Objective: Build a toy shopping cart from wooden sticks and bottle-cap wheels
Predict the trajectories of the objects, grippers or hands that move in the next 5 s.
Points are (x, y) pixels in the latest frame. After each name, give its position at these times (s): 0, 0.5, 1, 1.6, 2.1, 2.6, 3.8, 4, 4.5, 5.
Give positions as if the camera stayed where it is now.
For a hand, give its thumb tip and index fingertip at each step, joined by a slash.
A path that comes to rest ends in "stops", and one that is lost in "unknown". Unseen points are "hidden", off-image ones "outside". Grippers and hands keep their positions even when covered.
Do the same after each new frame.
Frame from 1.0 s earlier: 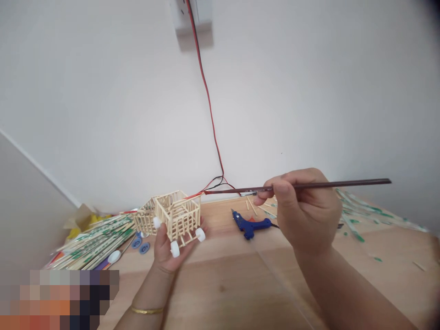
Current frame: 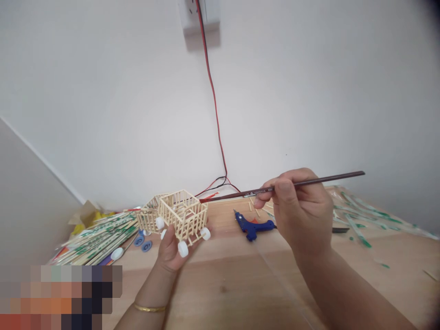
long brown paintbrush: (283, 187) (282, 187) (283, 187) (309, 186) (311, 193) (317, 194) (319, 173) (308, 178) stops
left hand: (170, 224)/(187, 210) (171, 224)/(188, 211) (170, 224)/(189, 211) (167, 223)/(187, 209) (167, 223)/(186, 209) (168, 224)/(186, 210) (185, 243)/(186, 206) (187, 242)/(186, 207) stops
right hand: (278, 182)/(277, 187) (277, 181)/(278, 187) (279, 181)/(279, 187) (282, 181)/(283, 190) (279, 188)/(278, 198) (282, 187)/(280, 196) (293, 177)/(292, 182) (283, 182)/(284, 188) stops

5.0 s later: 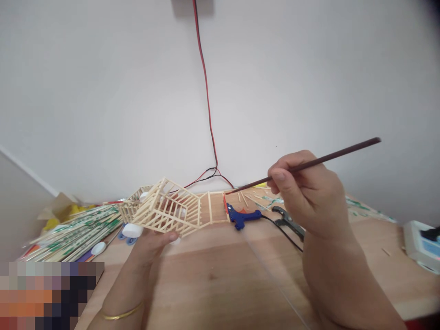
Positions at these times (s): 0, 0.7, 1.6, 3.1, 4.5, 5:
wooden stick toy cart with red handle: (170, 209) (169, 209) (168, 208) (166, 207) (185, 213) (178, 212)
long brown paintbrush: (302, 167) (304, 168) (302, 173) (277, 174) (276, 203) (257, 197)
left hand: (177, 234)/(173, 198) (176, 230)/(173, 197) (175, 229)/(174, 197) (158, 225)/(172, 203) (167, 221)/(191, 211) (150, 215)/(182, 208)
right hand: (272, 173)/(273, 180) (274, 176)/(276, 182) (274, 181)/(275, 188) (286, 160)/(277, 172) (258, 204)/(247, 196) (245, 212)/(235, 205)

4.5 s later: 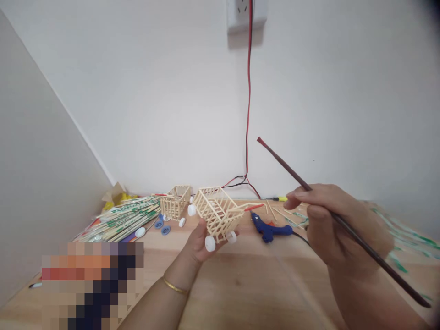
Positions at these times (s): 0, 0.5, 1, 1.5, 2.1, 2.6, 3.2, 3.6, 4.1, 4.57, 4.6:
wooden stick toy cart with red handle: (217, 214) (211, 212) (216, 222) (226, 229) (238, 232) (239, 236) (239, 236) (240, 235) (232, 220) (213, 203) (214, 202)
long brown paintbrush: (333, 215) (305, 208) (267, 228) (284, 244) (277, 233) (281, 231) (307, 249) (301, 245) (309, 245) stops
left hand: (203, 217)/(223, 213) (189, 210)/(216, 209) (193, 238)/(223, 221) (202, 227)/(241, 229) (220, 224)/(223, 236) (218, 235)/(215, 219) (230, 253)/(232, 219) (232, 248)/(223, 243) (233, 230)/(223, 234) (227, 209)/(221, 208) (228, 209)/(221, 205)
right hand: (309, 214)/(301, 205) (290, 221)/(280, 213) (245, 244)/(254, 231) (255, 249)/(269, 240) (256, 244)/(269, 237) (264, 244)/(276, 238) (290, 260)/(296, 260) (289, 256)/(287, 252) (296, 254)/(293, 250) stops

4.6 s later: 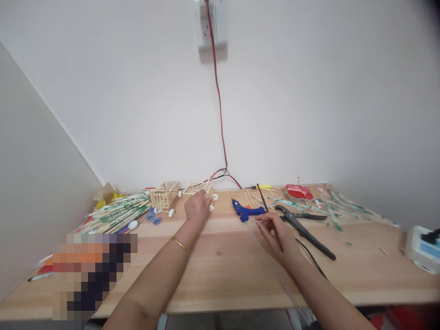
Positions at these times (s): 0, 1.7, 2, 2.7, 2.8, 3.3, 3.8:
wooden stick toy cart with red handle: (164, 196) (171, 203) (176, 211) (185, 215) (186, 214) (190, 215) (193, 216)
long brown paintbrush: (269, 217) (270, 218) (270, 218) (281, 207) (291, 190) (271, 174) (268, 174)
left hand: (211, 197)/(205, 196) (168, 201)/(165, 199) (172, 210)/(169, 205) unknown
right hand: (260, 224)/(259, 220) (262, 224)/(261, 218) (262, 223)/(260, 218) (276, 207)/(268, 197) (284, 188)/(272, 178) (260, 170)/(255, 172) (251, 178)/(249, 185)

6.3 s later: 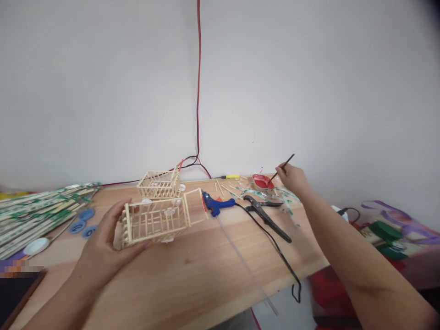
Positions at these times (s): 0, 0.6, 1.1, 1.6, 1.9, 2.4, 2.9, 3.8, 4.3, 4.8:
long brown paintbrush: (280, 169) (284, 170) (259, 159) (259, 174) (256, 177) (256, 191) (256, 195) (250, 172) (252, 183) (251, 191)
right hand: (277, 169)/(277, 171) (279, 170)/(281, 173) (255, 153)/(253, 160) (225, 185)/(225, 191) (222, 188)/(222, 194) (226, 203)/(223, 205) (220, 201)/(217, 204) (219, 184)/(222, 192) (218, 196)/(219, 201) (220, 201)/(218, 204)

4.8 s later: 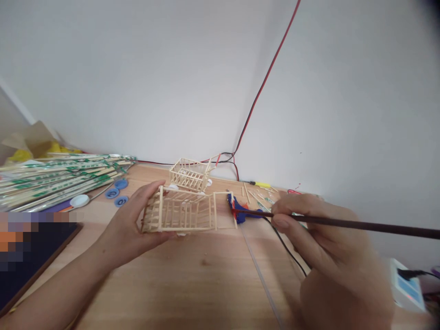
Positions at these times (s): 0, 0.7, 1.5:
long brown paintbrush: (337, 223) (334, 214) (332, 186)
right hand: (275, 218)/(271, 221) (269, 211)/(268, 216) (271, 190)/(280, 202)

